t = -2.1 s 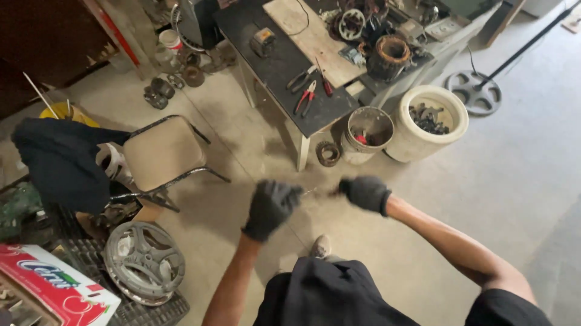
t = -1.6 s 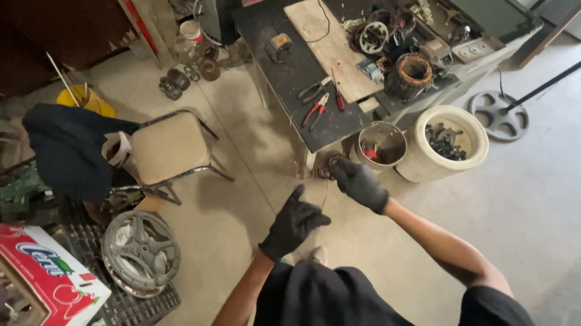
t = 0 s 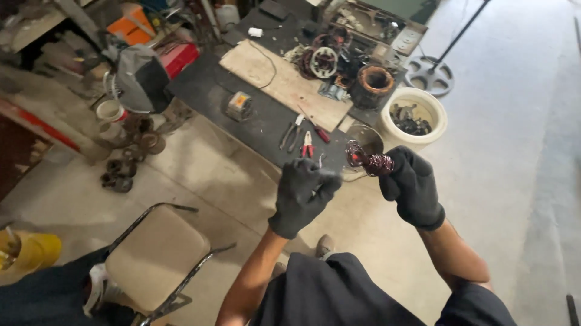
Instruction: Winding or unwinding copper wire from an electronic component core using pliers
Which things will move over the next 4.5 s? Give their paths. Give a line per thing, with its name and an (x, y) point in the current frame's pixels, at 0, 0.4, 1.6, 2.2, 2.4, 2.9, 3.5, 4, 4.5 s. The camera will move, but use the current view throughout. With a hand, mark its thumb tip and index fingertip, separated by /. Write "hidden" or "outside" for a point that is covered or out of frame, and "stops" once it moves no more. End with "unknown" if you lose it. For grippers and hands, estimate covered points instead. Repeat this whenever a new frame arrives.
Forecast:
dark copper wire bundle: (372, 162) (360, 182) (308, 231) (292, 171) (308, 96) (305, 75) (296, 67) (289, 85) (283, 103)
left hand: (342, 181)/(337, 176) (348, 183)/(334, 179) (290, 179)/(273, 181) (281, 131)/(277, 132) (285, 113)/(285, 104) (281, 91)/(290, 84) (262, 86)/(270, 89) (266, 95)/(267, 99) (264, 105)/(271, 103)
right hand: (393, 157)/(381, 173) (371, 182)/(370, 183) (314, 214)/(312, 217) (303, 151)/(297, 149) (311, 92)/(321, 102) (315, 80)/(315, 83) (302, 69)/(304, 76) (287, 93)/(291, 96) (287, 102)/(288, 108)

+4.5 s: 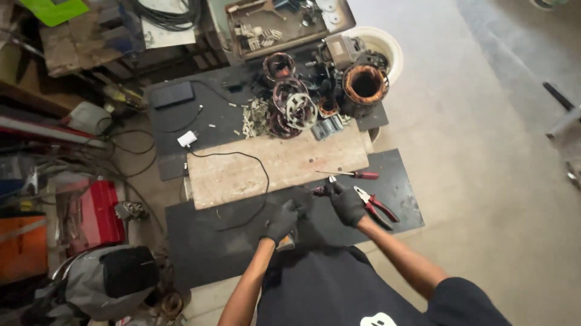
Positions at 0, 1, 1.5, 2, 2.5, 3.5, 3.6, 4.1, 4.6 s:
dark copper wire bundle: (320, 191) (300, 204) (301, 205) (301, 209) (316, 218) (301, 214) (302, 210) (309, 214) (336, 206)
small metal motor core with orange label: (286, 240) (286, 240) (286, 240) (286, 240) (286, 240) (282, 230) (282, 224) (283, 223) (283, 229)
left hand: (303, 209)/(299, 196) (299, 191)/(303, 190) (294, 193)/(297, 189) (303, 199)/(300, 196) (237, 227)/(234, 224) (264, 228)/(257, 226) (262, 230)/(259, 227) (265, 228)/(264, 223) (268, 233)/(268, 228)
right hand: (325, 189)/(327, 189) (311, 212)/(315, 218) (312, 212)/(313, 223) (293, 213)/(296, 204) (311, 213)/(310, 214) (286, 219)/(293, 213) (285, 219)/(293, 214) (295, 221)/(299, 220) (330, 214)/(333, 211)

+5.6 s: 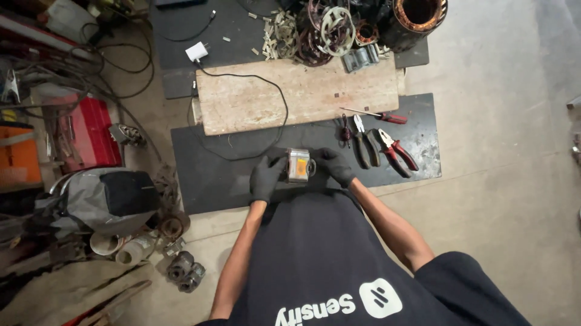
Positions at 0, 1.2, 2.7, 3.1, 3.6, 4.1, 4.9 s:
left hand: (288, 155)/(278, 158) (283, 166)/(282, 160) (281, 159)/(279, 158) (283, 165)/(283, 160) (288, 164)/(285, 164) (285, 162)/(281, 162) (290, 164)/(289, 167)
right hand: (314, 159)/(313, 154) (322, 166)/(322, 164) (305, 156)/(305, 156) (316, 164)/(317, 158) (311, 158)/(312, 153) (303, 159)/(304, 157) (313, 166)/(317, 158)

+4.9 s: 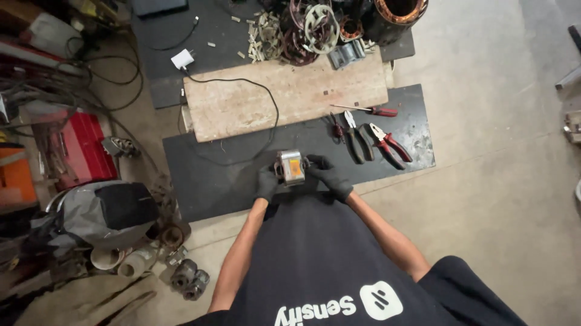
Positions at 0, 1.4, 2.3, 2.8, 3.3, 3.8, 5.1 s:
left hand: (284, 162)/(283, 166) (282, 171)/(280, 166) (267, 169)/(266, 170) (277, 162)/(272, 163) (275, 166)/(274, 168) (282, 170)/(282, 166) (281, 171)/(281, 168)
right hand: (306, 163)/(309, 154) (308, 162)/(310, 155) (307, 155)/(306, 151) (293, 155)/(294, 152) (325, 161)/(322, 157) (307, 163)/(309, 157) (310, 165)/(312, 161)

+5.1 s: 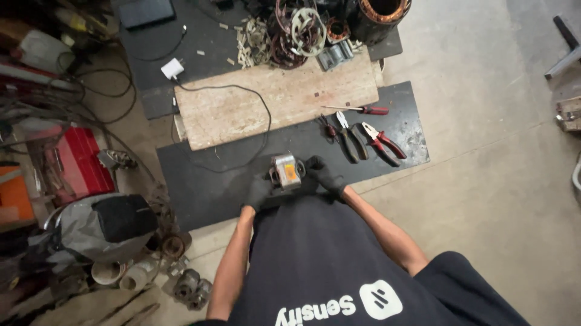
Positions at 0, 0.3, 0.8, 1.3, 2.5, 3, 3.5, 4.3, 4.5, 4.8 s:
left hand: (277, 175)/(277, 172) (275, 165)/(276, 170) (276, 174)/(274, 177) (275, 161)/(275, 172) (281, 154)/(278, 146) (254, 167)/(254, 170) (273, 162)/(272, 164) (276, 177)/(277, 172) (273, 175)/(274, 172) (273, 165)/(270, 167)
right hand: (305, 168)/(307, 164) (305, 161)/(306, 157) (315, 168)/(315, 165) (297, 172)/(296, 168) (368, 133)/(367, 137) (316, 152)/(311, 145) (296, 160)/(295, 153) (329, 147)/(336, 141) (315, 153)/(314, 139) (296, 167)/(294, 154)

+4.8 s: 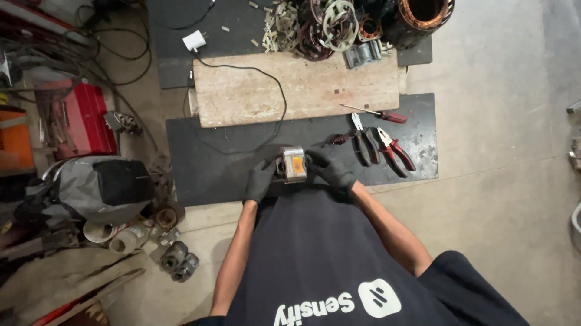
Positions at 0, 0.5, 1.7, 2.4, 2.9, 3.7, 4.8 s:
dark copper wire bundle: (338, 139) (338, 139) (342, 149) (337, 140) (337, 140) (337, 140) (366, 134)
left hand: (282, 160)/(278, 161) (274, 161)/(270, 164) (283, 173)/(283, 170) (275, 160)/(273, 163) (282, 176)/(283, 169) (268, 151)/(266, 152) (356, 128)/(349, 127)
right hand: (305, 165)/(305, 152) (301, 157)/(304, 151) (341, 152)/(340, 145) (301, 158)/(301, 154) (310, 162)/(317, 149) (392, 149)/(410, 141) (356, 142)/(365, 133)

